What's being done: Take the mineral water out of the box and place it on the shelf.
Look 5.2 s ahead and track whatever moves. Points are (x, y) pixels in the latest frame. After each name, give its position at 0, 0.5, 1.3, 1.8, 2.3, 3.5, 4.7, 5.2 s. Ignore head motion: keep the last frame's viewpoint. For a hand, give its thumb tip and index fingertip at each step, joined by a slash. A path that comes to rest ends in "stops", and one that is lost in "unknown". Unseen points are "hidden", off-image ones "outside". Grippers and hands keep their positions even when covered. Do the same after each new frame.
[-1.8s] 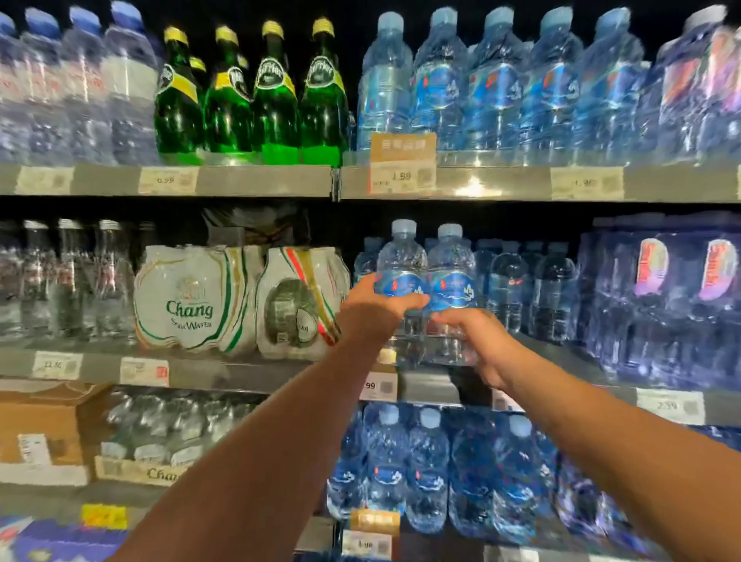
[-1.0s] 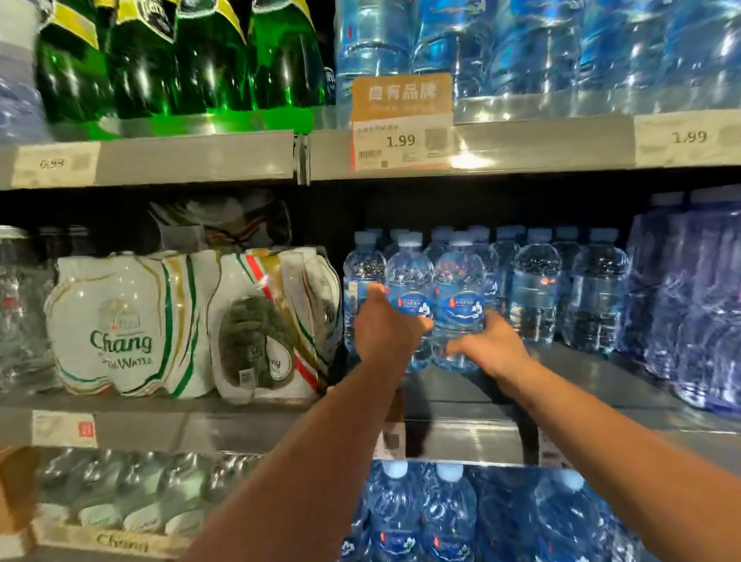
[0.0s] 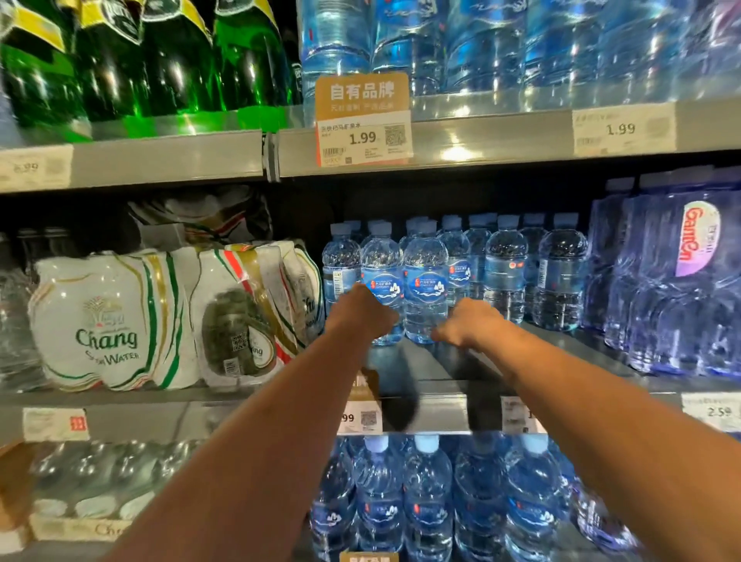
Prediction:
left hand: (395, 312)/(364, 297) (402, 366)/(372, 348) outside outside outside outside outside outside
right hand: (432, 330)/(451, 332) (446, 378)/(465, 369) outside outside outside outside outside outside

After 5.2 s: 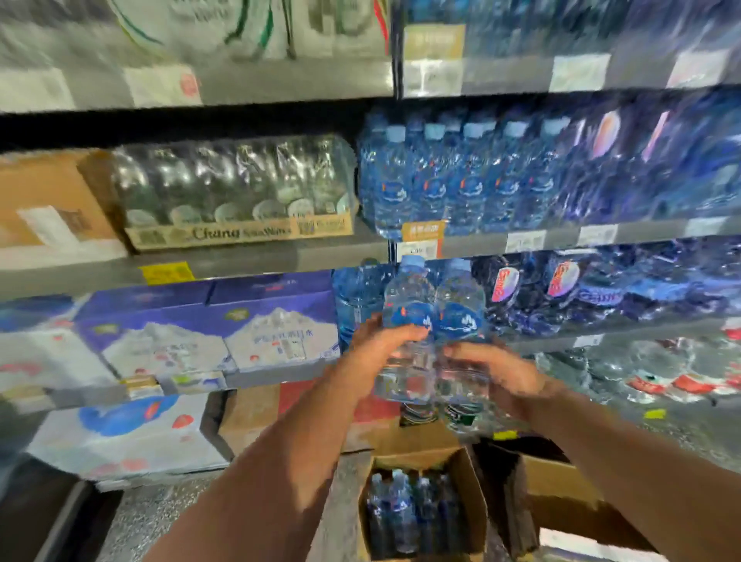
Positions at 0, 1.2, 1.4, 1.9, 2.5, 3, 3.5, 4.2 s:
small blue-label water bottle: (409, 329) outside outside outside outside outside stops
small blue-label water bottle: (461, 331) outside outside outside outside outside stops
left hand: (427, 337)/(424, 325) outside outside outside (553, 20)/outside (536, 14)/(487, 11) (526, 33)/(484, 10) (517, 36)/(479, 30)
right hand: (435, 357)/(430, 343) outside outside (566, 9)/outside (551, 23)/(555, 29) (540, 34)/(562, 33) (541, 43)/(557, 38) (543, 41)/(558, 44)

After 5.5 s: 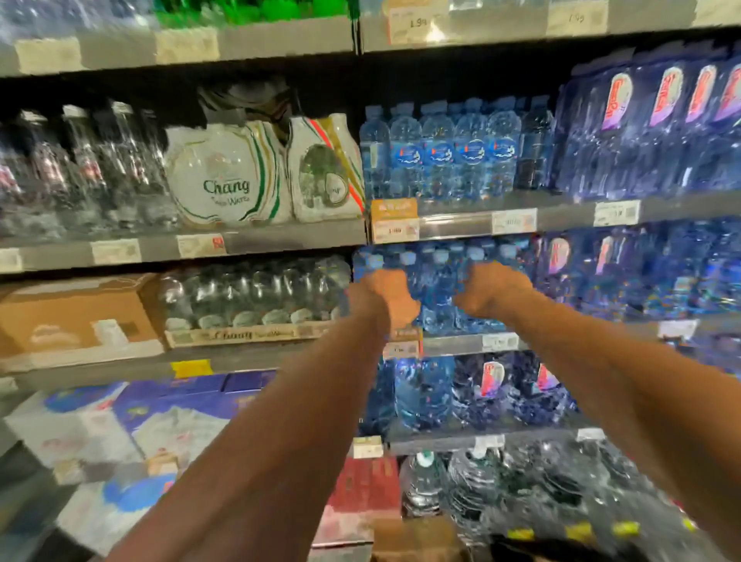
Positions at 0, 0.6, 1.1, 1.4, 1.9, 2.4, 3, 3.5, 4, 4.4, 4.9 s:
small blue-label water bottle: hidden outside outside outside outside outside outside outside (385, 512) (370, 380) (395, 290)
small blue-label water bottle: hidden outside outside outside outside outside outside outside (420, 514) (421, 396) (474, 297)
left hand: (413, 297)/(401, 293) (414, 469)/(403, 458) (417, 519)/(408, 514) outside outside outside outside outside (408, 546)/(378, 522) (399, 436)/(362, 409) (448, 353)/(390, 308)
right hand: (461, 295)/(468, 288) (449, 470)/(459, 458) (445, 508)/(453, 506) outside outside outside outside outside (401, 561)/(410, 530) (395, 458)/(416, 417) (429, 368)/(488, 299)

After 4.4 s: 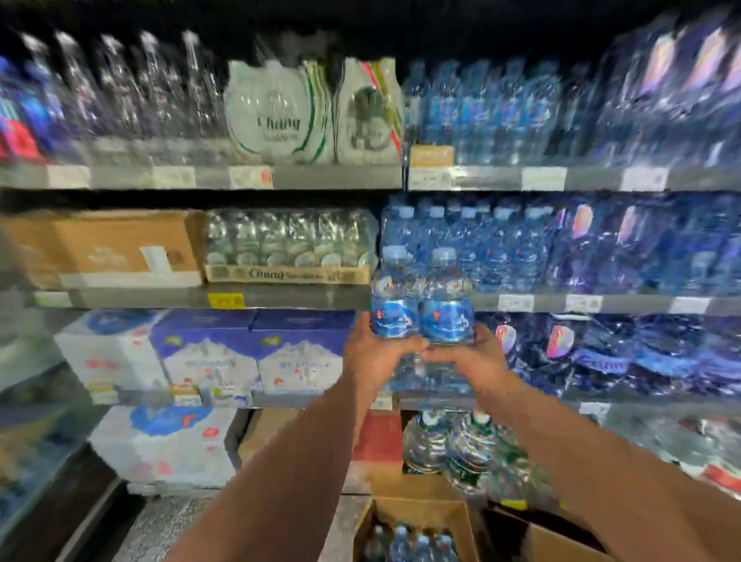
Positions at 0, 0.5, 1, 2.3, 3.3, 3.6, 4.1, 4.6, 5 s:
small blue-label water bottle: (395, 315) (433, 214) (466, 169) (427, 126) (419, 115) stops
small blue-label water bottle: (446, 317) (510, 210) (530, 161) (469, 116) (455, 116) stops
left hand: (425, 343)/(392, 321) (486, 240)/(435, 209) (512, 185)/(472, 158) (453, 136)/(431, 128) (439, 130)/(411, 109) (430, 133)/(407, 108) (435, 130)/(414, 112) (450, 142)/(430, 140) (422, 217)/(409, 213)
right hand: (420, 361)/(440, 332) (468, 252)/(520, 214) (498, 202)/(527, 175) (447, 136)/(464, 126) (454, 151)/(467, 147) (452, 150)/(476, 143) (452, 149)/(469, 145) (479, 146)/(485, 153) (463, 214)/(468, 218)

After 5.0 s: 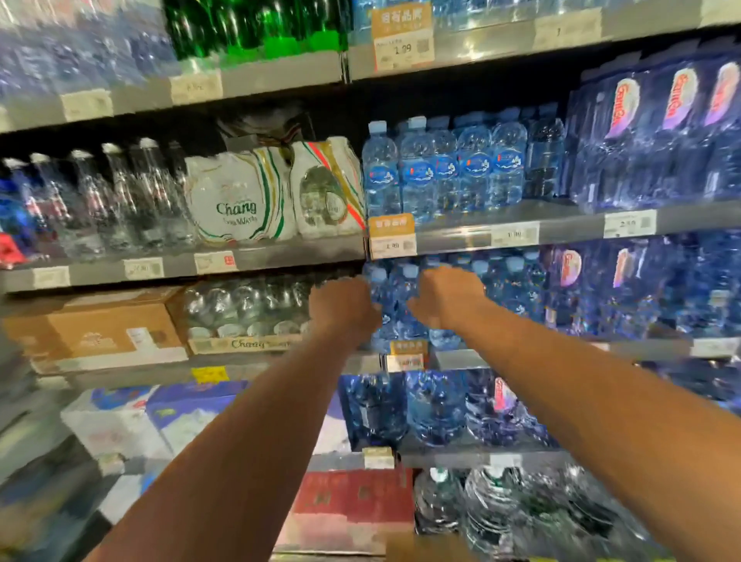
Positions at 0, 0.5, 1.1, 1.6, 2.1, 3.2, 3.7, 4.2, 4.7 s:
small blue-label water bottle: hidden outside outside outside outside outside outside outside (379, 544)
small blue-label water bottle: hidden outside outside outside outside outside outside outside (413, 551)
left hand: (373, 300)/(362, 294) (393, 459)/(383, 440) (393, 499)/(388, 485) outside/(401, 558) outside outside outside outside (395, 558)/(376, 537)
right hand: (417, 293)/(426, 293) (436, 478)/(449, 464) (437, 510)/(438, 501) outside outside outside outside outside outside/(403, 555)

